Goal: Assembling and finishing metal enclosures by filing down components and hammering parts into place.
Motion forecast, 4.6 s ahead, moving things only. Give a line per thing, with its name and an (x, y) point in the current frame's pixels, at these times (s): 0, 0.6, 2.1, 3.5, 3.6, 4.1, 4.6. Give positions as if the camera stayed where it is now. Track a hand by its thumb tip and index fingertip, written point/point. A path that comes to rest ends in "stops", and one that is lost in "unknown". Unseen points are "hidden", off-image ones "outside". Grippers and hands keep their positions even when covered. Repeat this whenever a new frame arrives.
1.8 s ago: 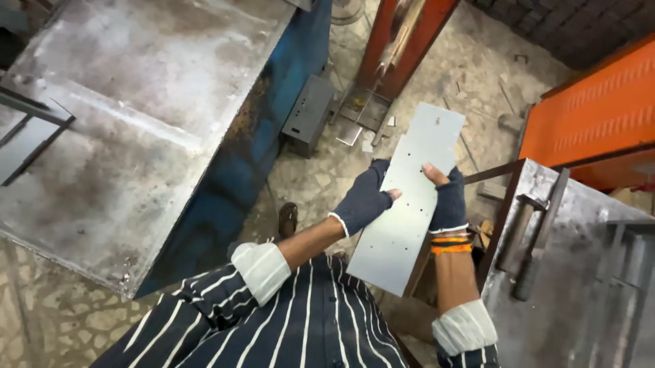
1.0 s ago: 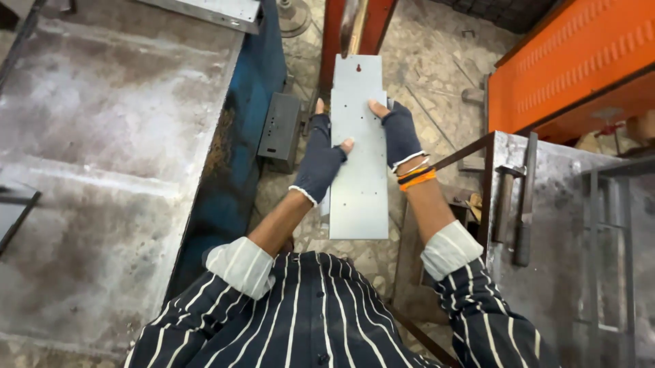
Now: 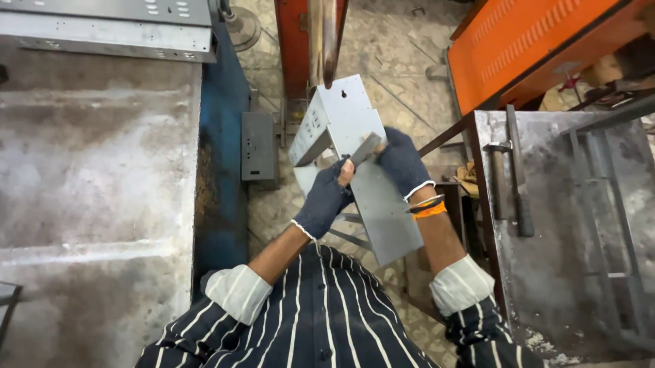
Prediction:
grey sheet-metal enclosure frame: (353, 172) (350, 164) (338, 156) (359, 167) stops
small flat metal strip: (364, 150) (305, 93) (310, 91) (298, 101) (298, 100) (301, 106) (303, 106)
left hand: (349, 164)/(362, 169) (296, 105)/(299, 89) (327, 100)/(306, 58) (309, 96)/(312, 83) (310, 96)/(313, 83) (312, 103)/(314, 91) (311, 106)/(315, 90)
right hand: (371, 140)/(369, 138) (368, 134)/(368, 140) (332, 146)/(368, 88) (334, 151)/(351, 93) (333, 150)/(351, 94) (338, 155)/(350, 98) (339, 158)/(352, 98)

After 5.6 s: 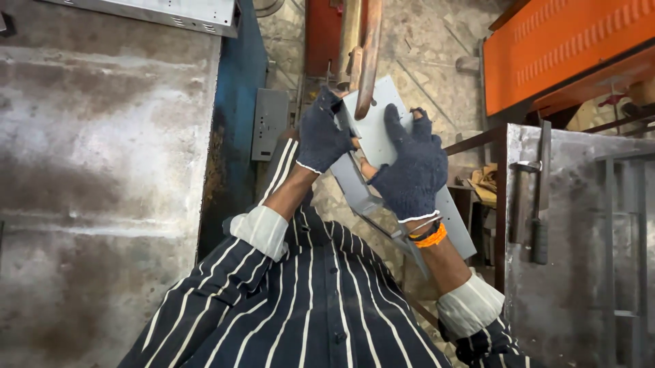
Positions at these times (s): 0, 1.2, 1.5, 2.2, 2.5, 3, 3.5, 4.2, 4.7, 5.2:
grey sheet-metal enclosure frame: (389, 176) (401, 161) (420, 155) (417, 157) (402, 172) (371, 191) (405, 219) (365, 203) (378, 214) (356, 181)
small flat metal strip: hidden (344, 123) (355, 128) (353, 128) (351, 129) (357, 145) (354, 167) (312, 120) (346, 122) (461, 197)
left hand: (374, 138)/(348, 92) (368, 136)/(347, 86) (374, 139)/(344, 100) (373, 141)/(341, 94) (368, 143)/(352, 95) (368, 161)/(368, 100) (335, 161)/(350, 145) (302, 129)/(304, 140) (334, 136)/(337, 144) (428, 209)/(445, 184)
right hand: (364, 164)/(391, 108) (375, 160)/(390, 99) (390, 158)/(387, 99) (386, 161)/(390, 101) (374, 169)/(396, 111) (364, 176)/(422, 125) (374, 200)/(406, 144) (394, 244)/(482, 184) (467, 265)/(546, 213) (413, 228)/(420, 224)

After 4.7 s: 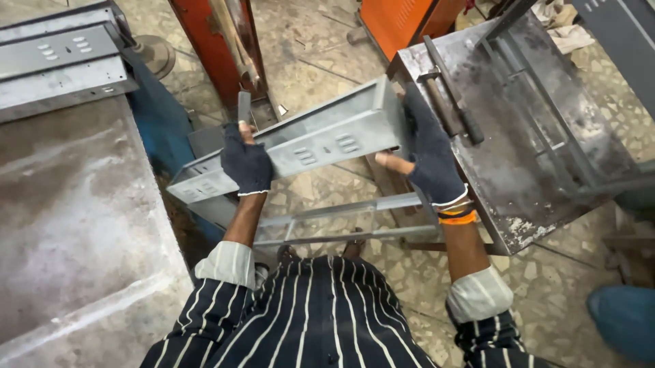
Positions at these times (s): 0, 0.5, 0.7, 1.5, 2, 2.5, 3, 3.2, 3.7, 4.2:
grey sheet-metal enclosure frame: (302, 164) (279, 152) (302, 149) (313, 161) (299, 181) (303, 193) (267, 193) (256, 177) (240, 149) (240, 140)
small flat metal strip: (245, 108) (366, 122) (344, 110) (228, 56) (282, 125) (274, 134) (220, 140) (218, 114) (205, 75) (216, 81)
left hand: (240, 123)/(249, 131) (347, 145)/(348, 119) (338, 134)/(339, 112) (216, 83)/(220, 88) (277, 134)/(285, 149) (275, 143)/(282, 158) (217, 152)/(231, 166) (215, 126)/(231, 142) (197, 85)/(212, 102) (206, 88)/(219, 97)
right hand: (378, 160)/(406, 90) (348, 169)/(352, 163) (360, 171)/(369, 159) (359, 160)/(366, 162) (352, 167)/(352, 156) (351, 152)/(337, 141) (302, 145)/(298, 120) (284, 165)/(294, 92) (262, 131)/(272, 62) (262, 130)/(276, 55)

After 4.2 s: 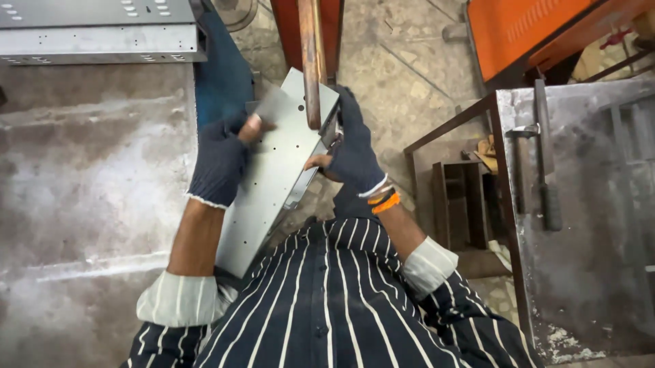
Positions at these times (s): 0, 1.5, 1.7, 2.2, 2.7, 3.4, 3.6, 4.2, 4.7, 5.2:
grey sheet-metal enclosure frame: (274, 174) (284, 175) (282, 174) (279, 178) (282, 183) stops
small flat metal strip: (266, 107) (334, 115) (331, 115) (328, 123) (336, 137) stops
left hand: (253, 115)/(266, 123) (287, 131)/(278, 100) (286, 131)/(279, 99) (284, 132)/(277, 103) (286, 133)/(280, 111) (287, 135)/(281, 108) (288, 139)/(281, 110) stops
right hand: (302, 164)/(341, 89) (343, 99)/(341, 90) (341, 93)/(333, 86) (333, 96)/(320, 88) (338, 105)/(326, 91) (338, 111)/(331, 97) (337, 113)/(329, 102) (339, 111)/(331, 99) (340, 118)/(336, 102) (304, 136)/(336, 98)

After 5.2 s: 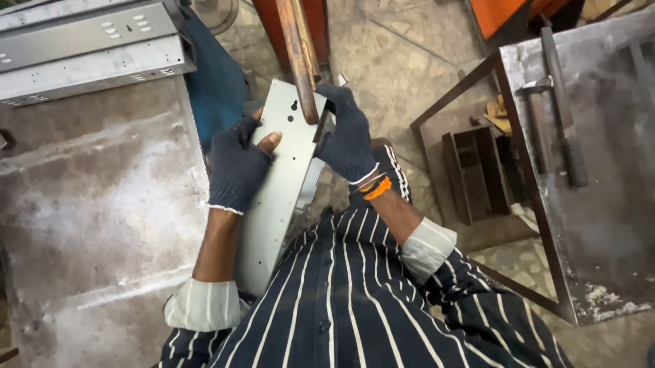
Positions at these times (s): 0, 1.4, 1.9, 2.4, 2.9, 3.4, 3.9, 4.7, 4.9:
grey sheet-metal enclosure frame: (280, 186) (282, 175) (252, 172) (248, 172) (248, 201) (277, 225) (350, 235) (545, 289) (594, 283)
small flat metal strip: (321, 128) (331, 121) (320, 146) (320, 143) (330, 140) (340, 137) (399, 188) (452, 116) (411, 109)
left hand: (279, 138)/(270, 113) (280, 127)/(269, 118) (272, 126)/(241, 88) (270, 122)/(249, 95) (269, 143)/(249, 124) (295, 160)/(292, 146) (393, 196)/(386, 188) (476, 127)/(469, 123) (431, 115)/(429, 119)
right hand: (293, 134)/(319, 89) (305, 131)/(329, 83) (312, 162)/(324, 118) (332, 155)/(325, 111) (334, 147)/(331, 137) (352, 142)/(354, 134) (429, 223)/(425, 209) (533, 258)/(559, 261) (585, 242)/(630, 248)

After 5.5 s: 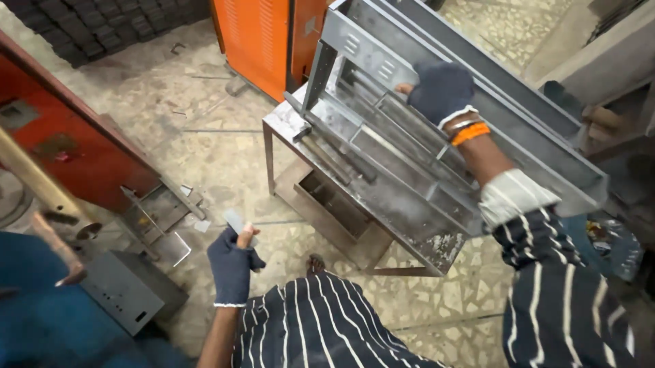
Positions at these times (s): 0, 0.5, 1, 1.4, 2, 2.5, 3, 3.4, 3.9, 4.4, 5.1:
grey sheet-metal enclosure frame: (440, 128) (453, 108) (462, 96) (467, 101) (505, 82) (503, 79) (507, 74) (441, 64) stops
small flat metal strip: (235, 223) (255, 198) (293, 171) (341, 151) (379, 156) (374, 163) (364, 168) (351, 172) (266, 215) (76, 360) (24, 360)
long metal file with black handle: (330, 137) (330, 137) (330, 137) (330, 137) (330, 137) (330, 137) (330, 137) (353, 130) (352, 121) (236, 199) (227, 219)
grey sheet-metal enclosure frame: (486, 72) (486, 72) (486, 72) (520, 61) (559, 38) (553, 32) (550, 16) outside outside hidden hidden
left hand: (249, 226)/(257, 234) (267, 202)/(275, 211) (305, 175)/(309, 187) (347, 156)/(348, 171) (388, 160)/(387, 176) (384, 168)/(383, 183) (372, 171)/(372, 186) (358, 176)/(363, 186) (275, 212)/(276, 213) (87, 342)/(95, 331) (43, 333)/(47, 335)
right hand: (396, 86)/(417, 73) (413, 95)/(427, 81) (397, 123)/(400, 101) (410, 139)/(432, 108) (438, 121)/(454, 88) (437, 118)/(454, 87) (439, 116)/(458, 82) (368, 146)/(371, 137) (376, 151)/(378, 144) (288, 237)/(272, 216) (237, 247)/(224, 220)

